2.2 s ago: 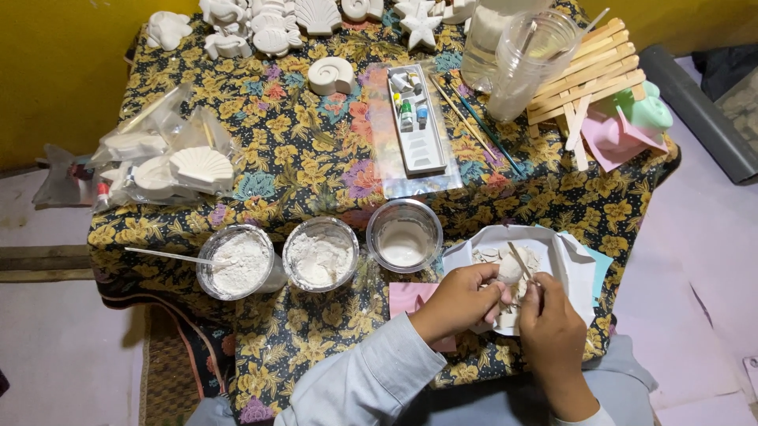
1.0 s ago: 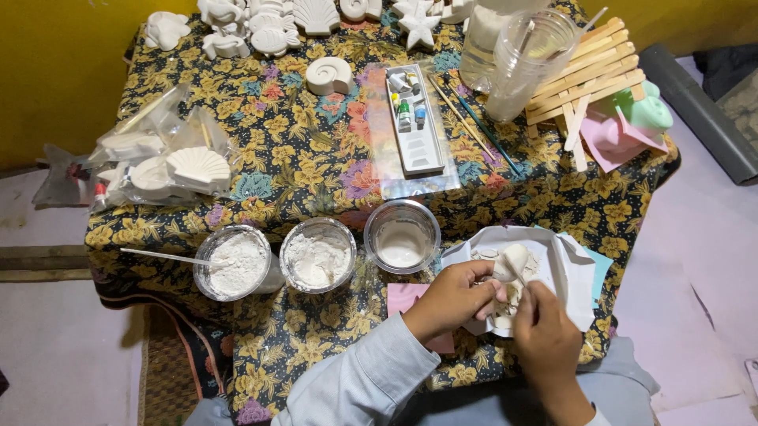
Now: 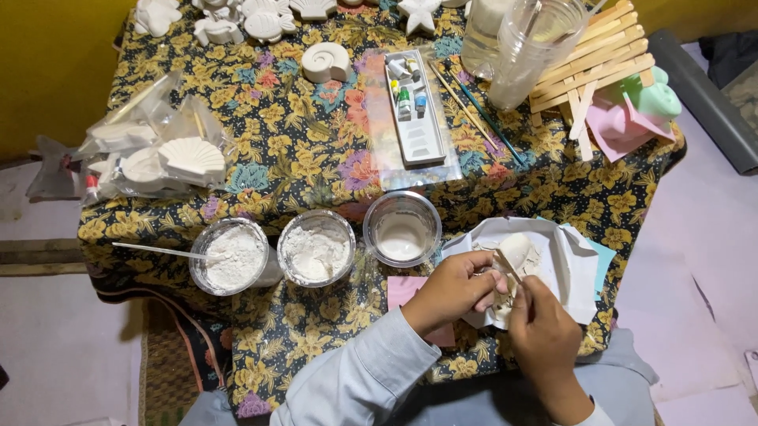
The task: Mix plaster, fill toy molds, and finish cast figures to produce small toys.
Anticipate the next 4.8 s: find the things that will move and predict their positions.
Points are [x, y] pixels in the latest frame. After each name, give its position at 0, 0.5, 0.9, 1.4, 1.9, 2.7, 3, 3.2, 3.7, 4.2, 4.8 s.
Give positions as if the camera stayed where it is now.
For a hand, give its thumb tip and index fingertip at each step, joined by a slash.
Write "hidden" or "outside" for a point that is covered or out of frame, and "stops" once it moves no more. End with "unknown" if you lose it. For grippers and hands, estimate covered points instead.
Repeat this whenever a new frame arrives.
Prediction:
wooden craft stick: [510, 269] [504, 269] [520, 256] [510, 262] [516, 261] [516, 258] [511, 261] [513, 260] [513, 259] [523, 257] [528, 250]
left hand: [501, 275]/[507, 285] [502, 279]/[509, 284] [503, 285]/[512, 288] [500, 282]/[514, 279] [501, 281]/[510, 284] [499, 286]/[513, 265] [500, 283]/[506, 265] [501, 284]/[510, 263] [500, 284]/[510, 262] [502, 285]/[512, 264] [503, 288]/[518, 274]
right hand: [522, 293]/[524, 284] [521, 297]/[519, 285] [535, 282]/[533, 276] [524, 290]/[522, 278] [531, 287]/[526, 278] [534, 283]/[531, 278] [529, 287]/[525, 277] [529, 288]/[528, 279] [533, 290]/[524, 282] [542, 284]/[532, 282] [538, 276]/[538, 269]

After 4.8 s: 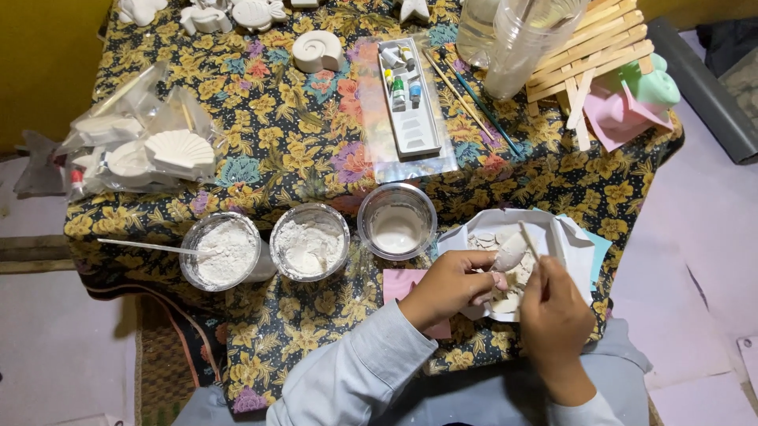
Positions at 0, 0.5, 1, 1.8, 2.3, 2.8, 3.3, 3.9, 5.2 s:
clear plastic spoon: [495, 266] [495, 267] [491, 261] [489, 264] [487, 267] [493, 269] [497, 262] [504, 265] [568, 269]
wooden craft stick: [529, 244] [536, 239] [505, 262] [515, 263] [537, 252] [547, 239] [529, 241] [514, 260] [518, 259]
left hand: [505, 283]/[519, 268] [508, 284]/[514, 277] [505, 273]/[510, 268] [489, 276]/[507, 259] [487, 278]/[498, 261] [495, 283]/[515, 268] [509, 274]/[518, 274] [509, 282]/[518, 277] [432, 269]/[368, 234]
right hand: [540, 270]/[540, 263] [548, 269]/[546, 259] [524, 294]/[521, 274] [532, 289]/[529, 283] [545, 277]/[549, 272] [558, 265]/[558, 260] [547, 276]/[540, 258] [511, 294]/[503, 250] [609, 285]/[590, 272]

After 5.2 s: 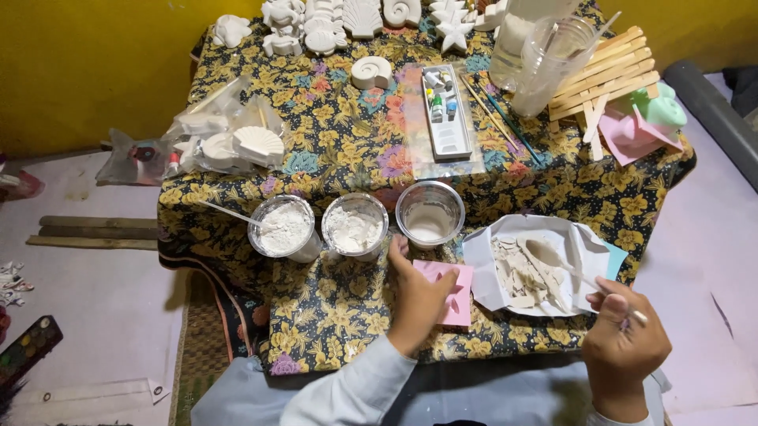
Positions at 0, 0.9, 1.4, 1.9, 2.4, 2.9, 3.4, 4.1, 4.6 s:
clear plastic spoon: [580, 277] [539, 283] [518, 263] [465, 240] [421, 294] [428, 291] [437, 276] [492, 250] [474, 268]
clear cup of liquid plaster: [430, 215] [404, 328] [375, 323] [372, 300] [397, 300] [405, 299] [394, 289] stops
pink silicone star mold: [443, 293] [443, 293] [441, 293] [420, 267] stops
left hand: [453, 272]/[396, 237] [437, 338]/[399, 288] [406, 330]/[372, 286] [406, 296]/[348, 279] [407, 301]/[380, 277] [395, 305]/[386, 277] [404, 310]/[367, 270] stops
right hand: [617, 291]/[602, 281] [589, 295]/[571, 290] [453, 280]/[458, 266] [477, 226]/[461, 227] [445, 298]/[438, 295] [459, 276]/[447, 279] [487, 257]/[472, 263] [537, 239]/[525, 241] [503, 281]/[496, 275]

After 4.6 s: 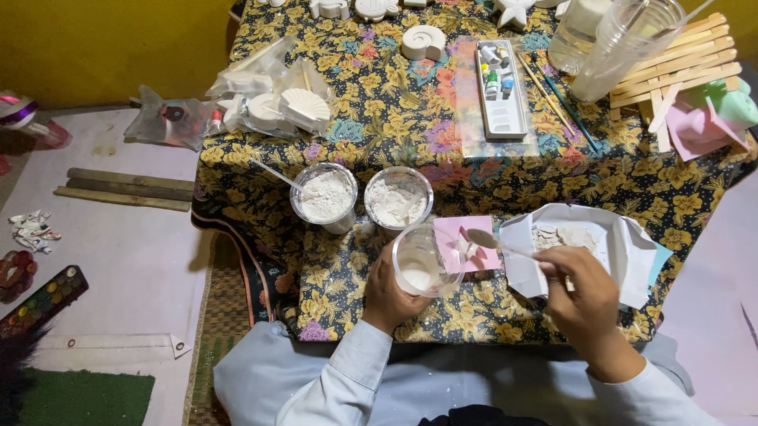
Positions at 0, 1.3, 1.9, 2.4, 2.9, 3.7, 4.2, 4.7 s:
clear plastic spoon: [514, 250] [475, 263] [536, 226] [519, 241] [549, 232] [468, 263] [527, 225] [530, 232]
clear cup of liquid plaster: [425, 263] [452, 269] [422, 254] [425, 253] [435, 256] [447, 267] [418, 259] [416, 258]
left hand: [435, 289]/[394, 244] [446, 290]/[431, 240] [430, 285]/[395, 235] [432, 283]/[393, 236] [435, 279]/[405, 235] [440, 288]/[423, 242] [431, 287]/[389, 241] [429, 284]/[388, 239]
right hand: [544, 264]/[537, 258] [515, 249]/[501, 251] [590, 214]/[577, 216] [559, 247]/[548, 244] [614, 227]/[591, 231] [513, 247]/[497, 254] [585, 216]/[571, 220] [577, 235]/[562, 234]

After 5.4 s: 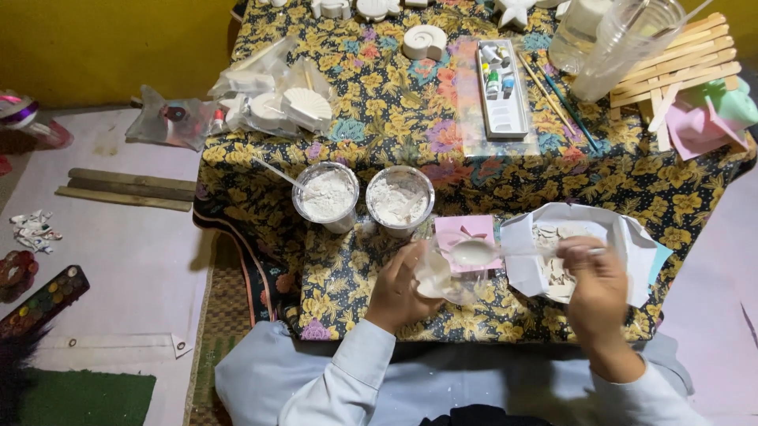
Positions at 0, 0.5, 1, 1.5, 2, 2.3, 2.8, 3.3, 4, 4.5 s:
clear plastic spoon: [521, 251] [476, 275] [480, 262] [548, 232] [538, 242] [505, 260] [535, 247] [472, 283] [499, 252] [536, 235]
clear cup of liquid plaster: [448, 272] [457, 275] [453, 270] [437, 262] [433, 260] [436, 261] [443, 262] [458, 279] [445, 263] [422, 257]
left hand: [447, 297]/[423, 246] [453, 291]/[438, 253] [446, 287]/[432, 248] [439, 294]/[406, 245] [437, 293]/[403, 245] [439, 293]/[406, 244] [443, 293]/[413, 246] [457, 293]/[448, 256] [440, 289]/[419, 242] [432, 287]/[394, 240]
right hand: [577, 248]/[558, 252] [503, 264]/[489, 266] [530, 250]/[514, 250] [604, 227]/[588, 225] [589, 249]/[575, 245] [539, 277]/[523, 265] [585, 259]/[573, 252] [492, 276]/[480, 275] [556, 236]/[538, 240] [587, 229]/[570, 230]

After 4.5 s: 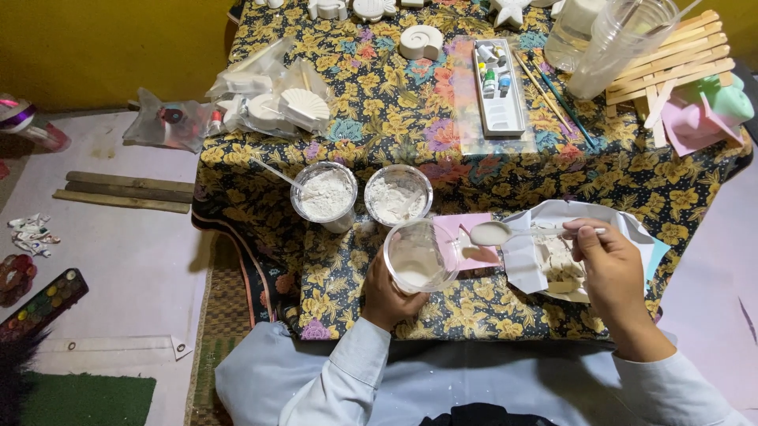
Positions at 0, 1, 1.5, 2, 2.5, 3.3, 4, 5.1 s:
clear plastic spoon: [532, 233] [502, 251] [500, 252] [540, 259] [473, 271] [526, 239] [499, 255] [496, 256]
clear cup of liquid plaster: [419, 257] [421, 255] [421, 254] [439, 263] [455, 273] [414, 254] stops
left hand: [430, 287]/[390, 241] [429, 285]/[392, 242] [429, 285]/[392, 242] [437, 288]/[412, 243] [450, 287]/[443, 252] [424, 283]/[386, 239] stops
right hand: [582, 226]/[566, 227] [548, 281]/[530, 268] [539, 278]/[526, 270] [613, 265]/[585, 269] [504, 260]/[487, 264] [577, 239]/[562, 236] [545, 279]/[526, 272] [539, 276]/[522, 270]

